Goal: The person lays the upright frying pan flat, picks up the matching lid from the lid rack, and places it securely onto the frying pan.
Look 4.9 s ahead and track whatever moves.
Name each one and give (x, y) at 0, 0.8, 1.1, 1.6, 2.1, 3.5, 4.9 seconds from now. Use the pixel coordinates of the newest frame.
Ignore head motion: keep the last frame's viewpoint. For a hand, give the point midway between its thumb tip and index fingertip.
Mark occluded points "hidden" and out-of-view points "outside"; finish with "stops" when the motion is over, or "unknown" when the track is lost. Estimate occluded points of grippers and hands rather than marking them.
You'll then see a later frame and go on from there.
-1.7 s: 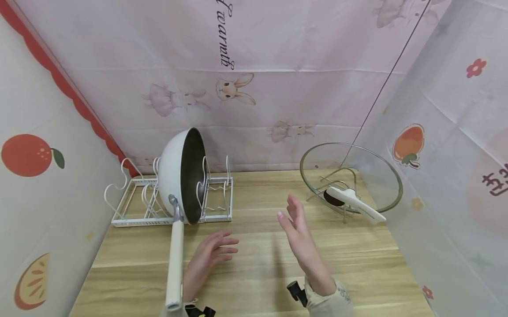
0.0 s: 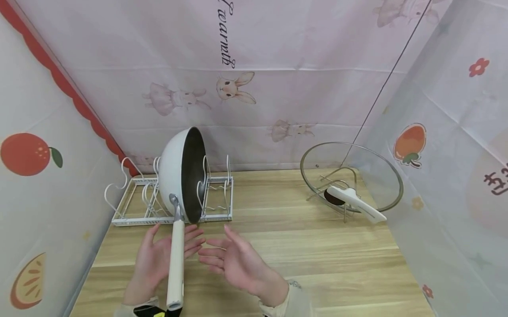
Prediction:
white frying pan with dark interior: (183, 178) (183, 178) (182, 177) (184, 176) (184, 176) (184, 172) (178, 162)
left hand: (175, 223) (183, 218) (181, 218) (184, 220) (184, 223) (185, 219) (183, 217)
right hand: (213, 234) (161, 272) (158, 277) (160, 278) (161, 282) (163, 281) (160, 295)

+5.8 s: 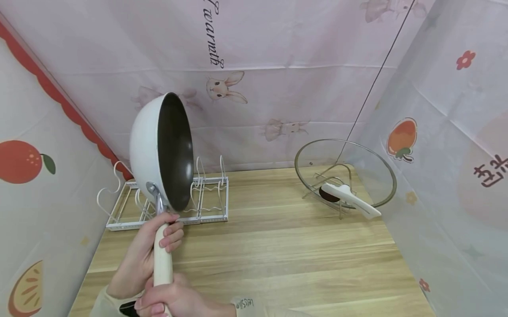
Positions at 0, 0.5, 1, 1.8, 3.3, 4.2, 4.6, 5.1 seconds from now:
white frying pan with dark interior: (162, 155) (159, 148) (158, 143) (163, 139) (174, 142) (172, 142) (172, 143) (168, 145)
left hand: (171, 218) (168, 216) (167, 216) (175, 216) (181, 213) (182, 216) stops

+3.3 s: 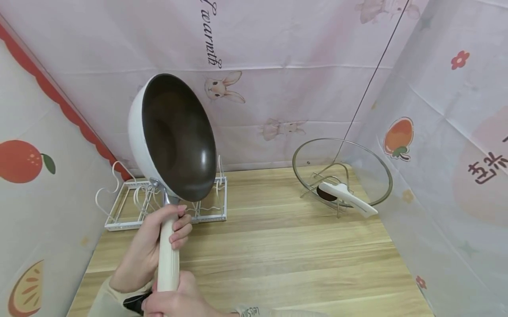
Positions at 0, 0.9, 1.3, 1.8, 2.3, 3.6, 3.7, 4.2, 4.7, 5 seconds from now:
white frying pan with dark interior: (172, 141) (170, 141) (170, 142) (166, 144) (166, 146) (171, 154) stops

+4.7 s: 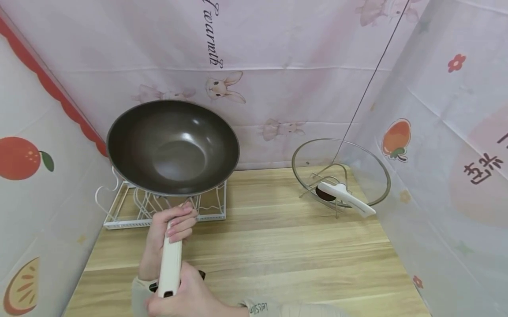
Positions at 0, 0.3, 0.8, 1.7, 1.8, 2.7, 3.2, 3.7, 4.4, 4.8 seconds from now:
white frying pan with dark interior: (173, 151) (173, 152) (175, 152) (180, 154) (180, 155) (182, 155) (185, 155) (187, 156) (191, 152) (199, 150)
right hand: (148, 298) (144, 295) (144, 296) (180, 285) (189, 263) (228, 136) (236, 129) (243, 138) (248, 136) (256, 138)

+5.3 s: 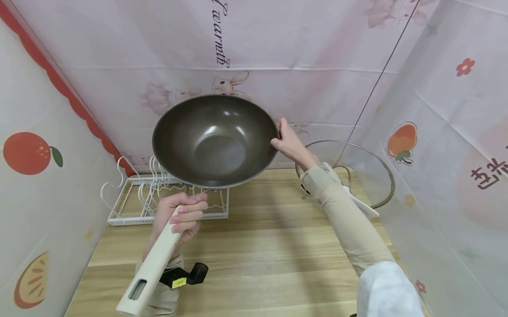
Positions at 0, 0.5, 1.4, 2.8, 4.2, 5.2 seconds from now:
white frying pan with dark interior: (216, 144) (226, 143) (244, 150) (263, 170) (270, 201) (271, 212)
left hand: (192, 200) (191, 196) (201, 197) (210, 213) (217, 235) (224, 241)
right hand: (274, 137) (285, 144) (299, 162) (314, 192) (316, 223) (311, 232)

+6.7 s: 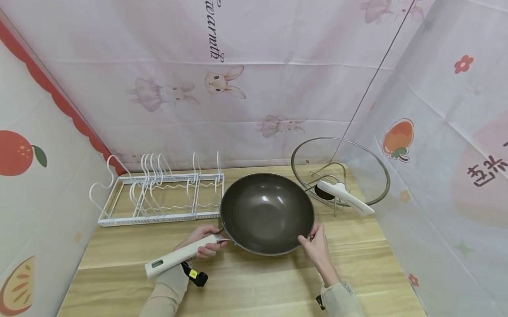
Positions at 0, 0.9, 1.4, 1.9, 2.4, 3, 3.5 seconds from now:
left hand: (218, 239) (212, 234) (210, 239) (222, 254) (236, 249) (255, 211) (278, 191)
right hand: (303, 235) (299, 243) (299, 241) (300, 242) (309, 230) (337, 201) (345, 192)

